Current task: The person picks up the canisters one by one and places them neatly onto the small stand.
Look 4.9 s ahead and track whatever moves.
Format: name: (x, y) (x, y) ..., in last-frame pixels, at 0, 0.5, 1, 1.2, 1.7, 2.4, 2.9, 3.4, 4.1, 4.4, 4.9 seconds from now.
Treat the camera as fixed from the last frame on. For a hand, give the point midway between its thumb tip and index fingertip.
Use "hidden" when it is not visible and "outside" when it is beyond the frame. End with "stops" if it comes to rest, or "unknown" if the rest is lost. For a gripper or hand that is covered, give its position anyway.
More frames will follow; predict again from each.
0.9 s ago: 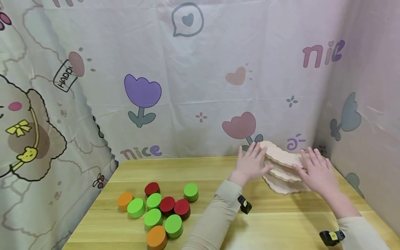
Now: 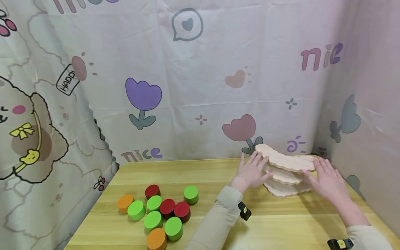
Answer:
tiered wooden stand: (286, 172) (275, 174) (261, 175) (256, 174) (244, 176) (235, 177) stops
right hand: (309, 166) (298, 165) (282, 163) (277, 162) (263, 162) unknown

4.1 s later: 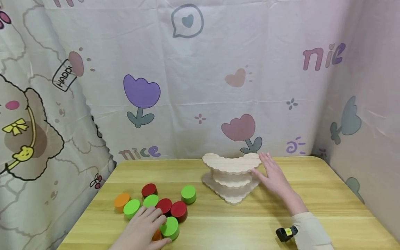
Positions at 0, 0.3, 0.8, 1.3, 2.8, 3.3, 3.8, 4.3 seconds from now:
orange canister: (157, 235) (157, 235) (155, 240) (155, 241) (204, 204) (217, 186) (232, 167) (242, 157)
left hand: (164, 236) (159, 239) (156, 244) (156, 244) (204, 206) (219, 189) (234, 168) (243, 157)

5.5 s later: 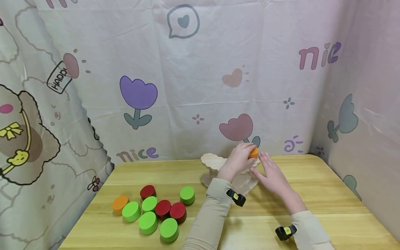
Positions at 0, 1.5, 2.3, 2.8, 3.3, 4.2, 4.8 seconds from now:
green canister: (169, 230) (169, 230) (169, 230) (169, 230) (169, 230) (170, 233) (187, 229)
left hand: (253, 152) (233, 169) (202, 198) (185, 217) (169, 231) (169, 235) (187, 229)

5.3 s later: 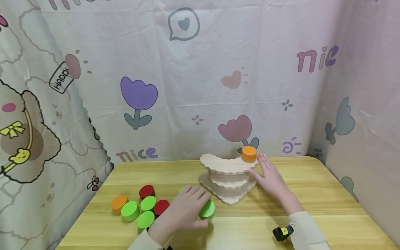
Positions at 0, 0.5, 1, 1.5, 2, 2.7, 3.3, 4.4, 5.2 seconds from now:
green canister: (207, 209) (220, 185) (232, 166) (235, 159) stops
left hand: (206, 211) (218, 186) (230, 167) (233, 159) (234, 157) (227, 159) (214, 178) (180, 212) (182, 215)

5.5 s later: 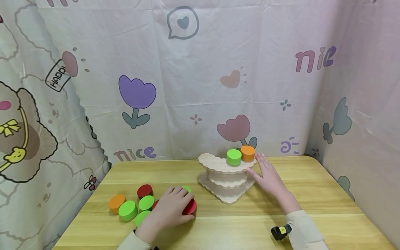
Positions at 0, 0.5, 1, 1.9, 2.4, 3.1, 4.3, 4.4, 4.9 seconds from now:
red canister: (190, 207) (203, 193) (211, 170) (219, 156) stops
left hand: (188, 210) (203, 195) (210, 172) (218, 156) (219, 156) (209, 161) (189, 185) (188, 187) (186, 194)

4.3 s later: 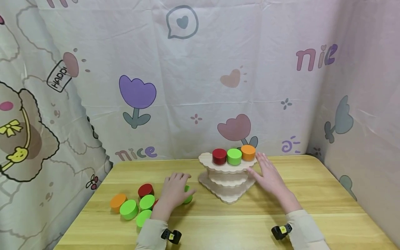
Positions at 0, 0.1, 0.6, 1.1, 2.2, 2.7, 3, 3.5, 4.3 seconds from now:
green canister: (188, 194) (188, 194) (188, 192) (187, 191) (193, 174) (196, 166) (198, 161) (204, 154) (208, 152)
left hand: (189, 184) (189, 187) (187, 193) (185, 194) (192, 173) (195, 165) (197, 160) (203, 154) (207, 153)

